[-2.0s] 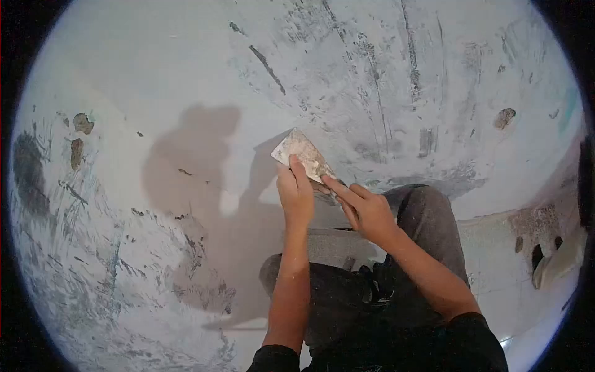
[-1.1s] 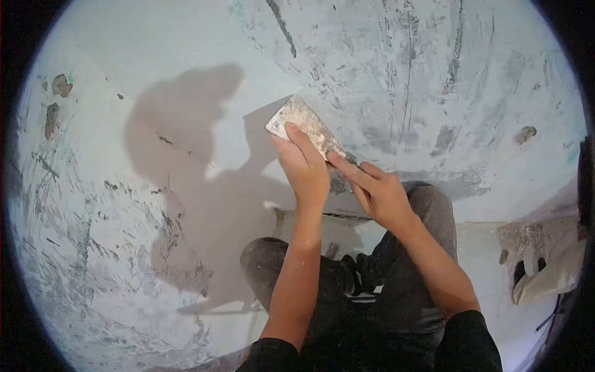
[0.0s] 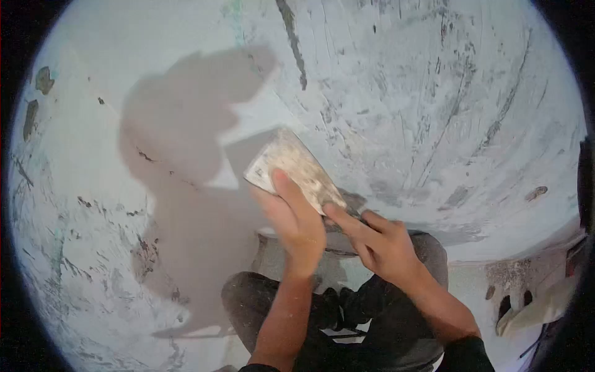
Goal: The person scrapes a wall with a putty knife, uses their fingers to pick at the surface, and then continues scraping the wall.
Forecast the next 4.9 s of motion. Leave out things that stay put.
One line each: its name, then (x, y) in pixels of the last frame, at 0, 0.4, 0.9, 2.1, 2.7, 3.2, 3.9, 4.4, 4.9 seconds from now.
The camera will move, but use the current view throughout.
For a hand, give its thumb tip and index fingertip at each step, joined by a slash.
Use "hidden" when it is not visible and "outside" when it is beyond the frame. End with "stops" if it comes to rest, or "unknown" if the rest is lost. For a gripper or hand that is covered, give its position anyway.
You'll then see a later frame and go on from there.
metal putty knife with black handle: (311, 183) (301, 172) (288, 163) (253, 148) (241, 127) (230, 112) (225, 101) (220, 102) (220, 84)
left hand: (274, 166)/(264, 154) (271, 170)/(262, 151) (260, 162)/(257, 153) (225, 133)/(225, 122) (214, 111)/(212, 111) (196, 87)/(197, 81) (192, 76)/(187, 65) (198, 78)/(178, 62) (197, 80)/(182, 68)
right hand: (355, 234)/(332, 206) (345, 229)/(323, 200) (326, 223)/(306, 191) (280, 211)/(270, 182) (250, 193)/(244, 162) (244, 181)/(239, 147) (230, 171)/(230, 135) (223, 167)/(222, 131) (223, 162)/(222, 125)

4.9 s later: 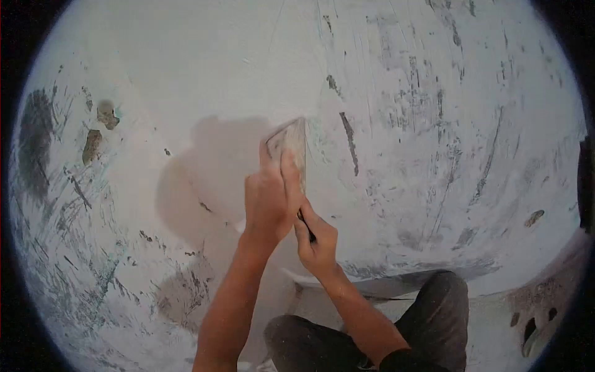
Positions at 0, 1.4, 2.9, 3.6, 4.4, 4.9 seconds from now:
metal putty knife with black handle: (297, 167) (303, 141) (298, 136) (315, 159) (296, 116) (295, 133)
left hand: (285, 165)/(267, 150) (287, 125)/(265, 107) (286, 129)/(270, 107) (294, 145)/(275, 132) (288, 108)/(263, 93) (286, 118)/(271, 101)
right hand: (297, 221)/(298, 196) (301, 205)/(304, 175) (286, 199)/(292, 173) (331, 237)/(323, 198) (282, 202)/(288, 170) (296, 196)/(299, 163)

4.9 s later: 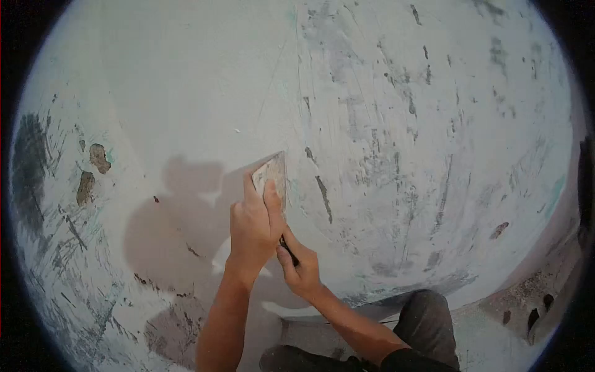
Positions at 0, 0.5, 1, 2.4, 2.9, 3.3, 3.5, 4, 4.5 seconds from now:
metal putty knife with black handle: (279, 193) (277, 191) (285, 153) (382, 338) (347, 327) (352, 326) (352, 329) (352, 321) (369, 266)
left hand: (274, 185)/(260, 168) (275, 189)/(258, 173) (281, 175)/(269, 156) (358, 331)/(362, 328) (328, 312)/(332, 315) (338, 314)/(332, 313) (340, 318)/(332, 317) (336, 309)/(336, 303) (351, 285)/(348, 258)
right hand: (281, 243)/(283, 216) (268, 250)/(273, 225) (268, 236)/(267, 226) (403, 361)/(408, 334) (370, 343)/(365, 330) (371, 340)/(368, 328) (368, 341)/(365, 328) (372, 345)/(372, 324) (374, 307)/(393, 275)

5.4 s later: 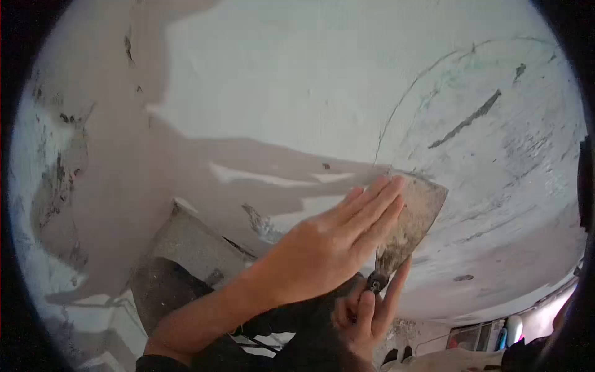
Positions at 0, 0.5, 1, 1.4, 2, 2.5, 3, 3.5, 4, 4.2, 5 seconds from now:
metal putty knife with black handle: (402, 237) (405, 238) (403, 233) (400, 241) (398, 233) (394, 237) (359, 293) (371, 294) (371, 304) (363, 325) (436, 246)
left hand: (366, 239)/(397, 198) (366, 243)/(395, 202) (363, 238)/(400, 198) (357, 243)/(400, 201) (358, 243)/(395, 203) (356, 241)/(393, 201) (348, 266)/(367, 233) (332, 216)/(363, 165) (351, 264)/(373, 206) (356, 315)/(380, 286) (266, 177)/(272, 162)
right hand: (373, 288)/(400, 256) (377, 293)/(404, 262) (376, 288)/(398, 256) (376, 296)/(395, 260) (375, 293)/(395, 262) (369, 291)/(390, 260) (362, 332)/(369, 309) (373, 339)/(380, 322) (384, 353)/(391, 335) (408, 348)/(415, 326) (540, 298)/(491, 320)

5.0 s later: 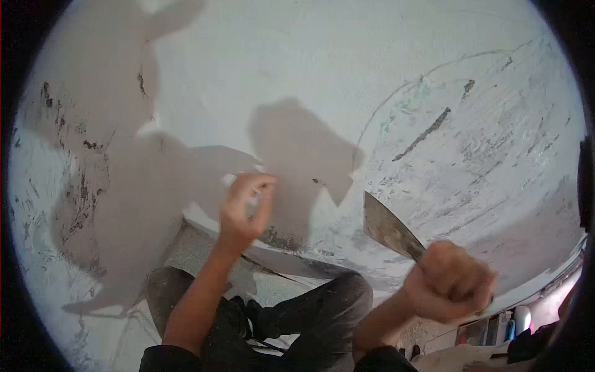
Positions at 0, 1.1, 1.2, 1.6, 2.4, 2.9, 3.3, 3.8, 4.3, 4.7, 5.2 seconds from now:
metal putty knife with black handle: (397, 234) (394, 230) (384, 222) (399, 231) (385, 222) (380, 225) (398, 233) (402, 239) (387, 235) (382, 223) (390, 218)
left hand: (267, 191)/(271, 179) (223, 179)/(230, 175) (224, 180)/(231, 176) (223, 181)/(230, 177) (227, 188)/(237, 184) (232, 186)/(238, 182) (237, 192)/(243, 188) (241, 196)/(248, 193) stops
right hand: (500, 274)/(457, 295) (485, 295)/(439, 310) (479, 286)/(439, 301) (485, 301)/(447, 305) (483, 279)/(444, 291) (467, 286)/(435, 295) (475, 298)/(442, 307) (471, 329)/(445, 330) (477, 314)/(443, 320) (483, 282)/(447, 298) (487, 285)/(453, 295)

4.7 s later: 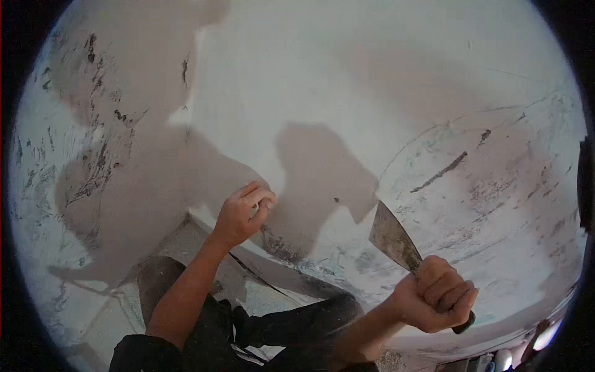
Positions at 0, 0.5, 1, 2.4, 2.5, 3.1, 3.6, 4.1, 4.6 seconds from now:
metal putty knife with black handle: (397, 244) (404, 240) (402, 242) (403, 245) (410, 250) (403, 246) (411, 254) (404, 242) (398, 236)
right hand: (479, 301)/(445, 316) (482, 303)/(451, 313) (484, 296)/(448, 308) (446, 289)/(432, 309) (450, 293)/(436, 309) (462, 307)/(431, 318) (472, 322)/(439, 326) (477, 303)/(445, 314) (463, 308)/(432, 307)

